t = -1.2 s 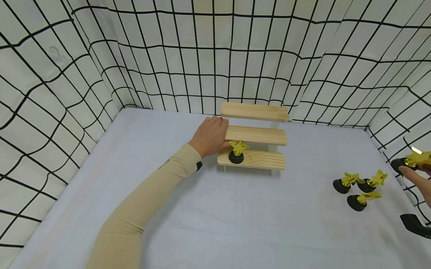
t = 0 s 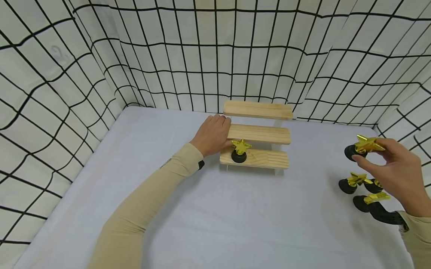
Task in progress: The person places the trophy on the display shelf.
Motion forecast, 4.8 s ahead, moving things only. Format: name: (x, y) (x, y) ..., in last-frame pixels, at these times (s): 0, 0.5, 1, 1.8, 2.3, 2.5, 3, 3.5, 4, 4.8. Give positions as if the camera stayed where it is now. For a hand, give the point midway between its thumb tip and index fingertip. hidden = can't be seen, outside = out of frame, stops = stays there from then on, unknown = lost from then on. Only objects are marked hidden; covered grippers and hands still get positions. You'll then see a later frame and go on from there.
gold star trophy with black base: (362, 149) (341, 148) (319, 148) (301, 149) (290, 150) (287, 150) (282, 152) (278, 153) stops
right hand: (351, 151) (329, 152) (308, 151) (291, 152) (280, 154) (277, 154) (272, 156) (269, 157) stops

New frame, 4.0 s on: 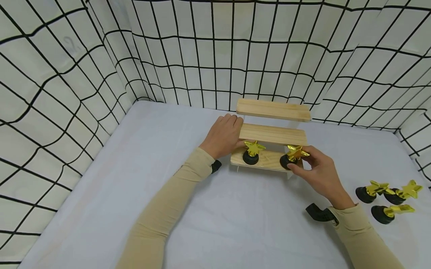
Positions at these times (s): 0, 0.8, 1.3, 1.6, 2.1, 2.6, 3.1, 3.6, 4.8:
right hand: (281, 159) (282, 158) (281, 158) (282, 158) (281, 157) (282, 157) (282, 157) (300, 153) (351, 152)

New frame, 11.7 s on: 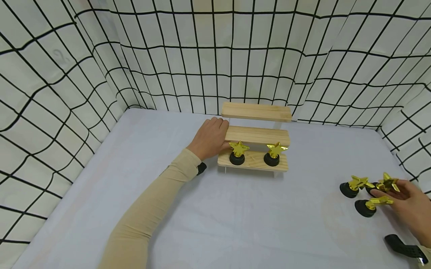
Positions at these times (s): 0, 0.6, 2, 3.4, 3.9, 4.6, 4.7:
gold star trophy with black base: (382, 185) (382, 186) (408, 177) (375, 137) (333, 125) (293, 115) (288, 115)
right hand: (371, 185) (374, 188) (394, 173) (360, 136) (322, 129) (281, 119) (276, 118)

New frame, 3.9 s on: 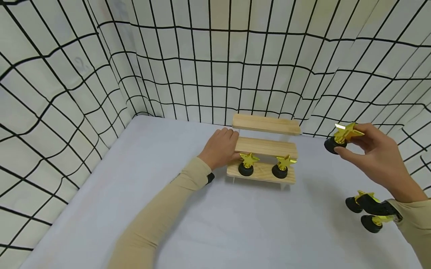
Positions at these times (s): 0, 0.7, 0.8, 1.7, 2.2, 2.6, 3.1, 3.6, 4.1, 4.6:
gold star trophy with black base: (342, 139) (303, 128) (298, 127) (266, 127) (256, 129) (252, 134) (249, 138) stops
right hand: (331, 142) (292, 131) (287, 130) (257, 128) (248, 131) (244, 135) (241, 139) (240, 140) (249, 138) (282, 129)

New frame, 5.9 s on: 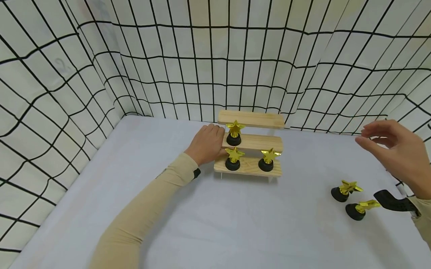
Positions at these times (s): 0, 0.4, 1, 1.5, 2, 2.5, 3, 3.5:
right hand: (350, 136) (361, 140) (364, 160) (360, 178) (354, 188) (350, 192) (349, 192) (345, 197)

